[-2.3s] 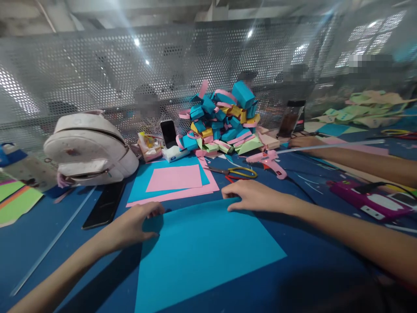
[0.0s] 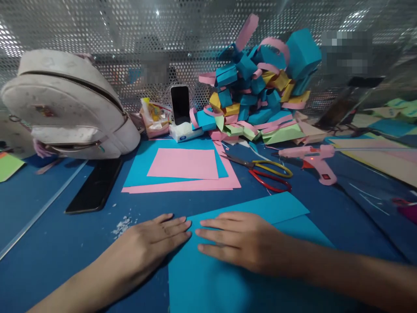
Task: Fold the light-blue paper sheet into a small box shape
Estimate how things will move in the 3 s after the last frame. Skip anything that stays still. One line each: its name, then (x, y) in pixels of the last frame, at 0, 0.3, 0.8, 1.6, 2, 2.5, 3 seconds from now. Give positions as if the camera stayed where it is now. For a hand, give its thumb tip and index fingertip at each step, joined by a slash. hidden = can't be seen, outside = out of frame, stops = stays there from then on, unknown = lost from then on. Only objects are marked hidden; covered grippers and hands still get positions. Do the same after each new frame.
light-blue paper sheet: (241, 263) (240, 263) (241, 267) (242, 269) (244, 269) (250, 283) (209, 294)
left hand: (171, 250)/(198, 234) (175, 258)/(195, 235) (174, 259)/(195, 247) (169, 257)/(189, 242) (167, 251)/(187, 235) (165, 227)/(181, 215) (166, 187)/(176, 175)
right hand: (218, 252)/(200, 249) (222, 256)/(205, 252) (221, 253)/(205, 249) (220, 252)/(204, 248) (219, 249)/(203, 245) (224, 221)/(202, 213) (263, 226)/(215, 183)

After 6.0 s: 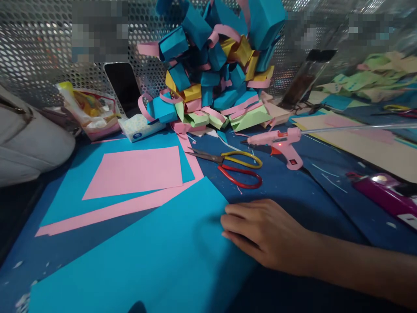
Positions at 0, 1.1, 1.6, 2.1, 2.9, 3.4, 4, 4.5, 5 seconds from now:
light-blue paper sheet: (160, 265) (158, 268) (158, 267) (157, 268) (155, 275) (154, 276) (151, 287) (145, 308) outside
right hand: (226, 232)/(231, 236) (226, 235)/(236, 240) (228, 234)/(233, 238) (229, 234)/(232, 236) (257, 280)/(235, 263) (258, 286)/(233, 263) outside/(233, 306) outside unknown

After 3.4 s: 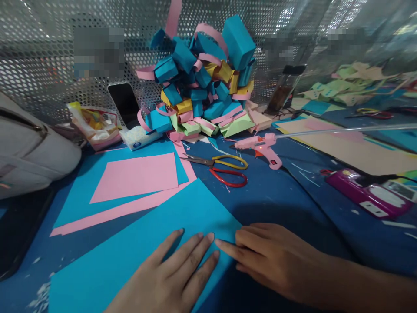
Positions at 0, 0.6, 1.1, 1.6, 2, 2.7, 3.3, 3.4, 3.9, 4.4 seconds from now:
light-blue paper sheet: (155, 259) (153, 268) (148, 284) (133, 310) outside (130, 312) (143, 297) (142, 295) (141, 293) (139, 298)
left hand: (209, 295)/(220, 256) (205, 299)/(221, 261) (190, 308)/(220, 269) outside/(220, 280) outside/(216, 281) outside/(216, 286) (174, 304)/(224, 282) (176, 301)/(225, 281) (184, 299)/(220, 274) (94, 279)/(89, 252)
right hand: (237, 262)/(219, 248) (242, 306)/(219, 280) outside outside unknown

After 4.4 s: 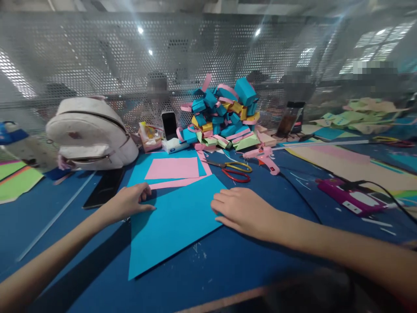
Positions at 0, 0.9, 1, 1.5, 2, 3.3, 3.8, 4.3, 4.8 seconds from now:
light-blue paper sheet: (177, 217) (204, 228) (204, 228) (224, 237) (196, 236) (185, 213) (185, 215) (185, 214) (190, 221)
left hand: (155, 206)/(150, 196) (173, 219)/(189, 203) (183, 240)/(193, 206) (187, 222)/(197, 219) (169, 210)/(183, 210) (172, 220)/(183, 210) (173, 228)/(185, 211) (173, 230)/(186, 211) (173, 244)/(195, 230)
right hand: (218, 219)/(220, 213) (218, 207)/(199, 202) (219, 211)/(198, 205) (232, 222)/(206, 207) (217, 242)/(192, 218) (191, 218)/(177, 196) (190, 222)/(178, 196) (188, 222)/(177, 197) (193, 214)/(178, 198)

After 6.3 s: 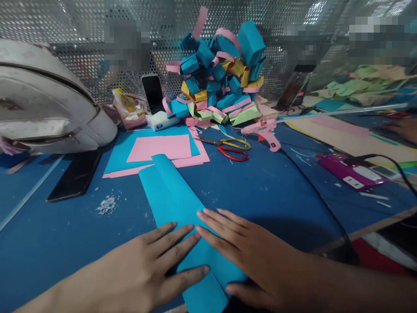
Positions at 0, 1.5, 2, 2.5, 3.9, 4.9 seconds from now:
light-blue paper sheet: (186, 222) (176, 196) (176, 199) stops
left hand: (180, 283)/(208, 268) (162, 259)/(189, 226) (161, 262)/(190, 234) (163, 282)/(195, 244) (167, 259)/(189, 213) (164, 244)/(187, 212)
right hand: (225, 299)/(197, 231) (215, 251)/(194, 229) (215, 252)/(196, 231) (214, 251)/(197, 230) (207, 227)/(192, 223) (211, 210)/(196, 205)

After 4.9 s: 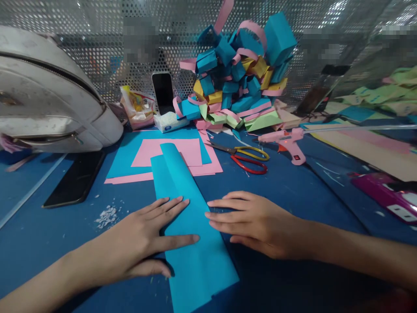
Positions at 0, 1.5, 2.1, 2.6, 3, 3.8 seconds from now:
left hand: (171, 277)/(200, 238) outside/(212, 271) (170, 308)/(204, 257) (166, 228)/(184, 199) (165, 228)/(184, 199) unknown
right hand: (230, 239)/(210, 228) (221, 209)/(198, 203) (205, 184)/(187, 183) (204, 184)/(185, 182) (204, 184)/(185, 181) (192, 170)/(175, 164)

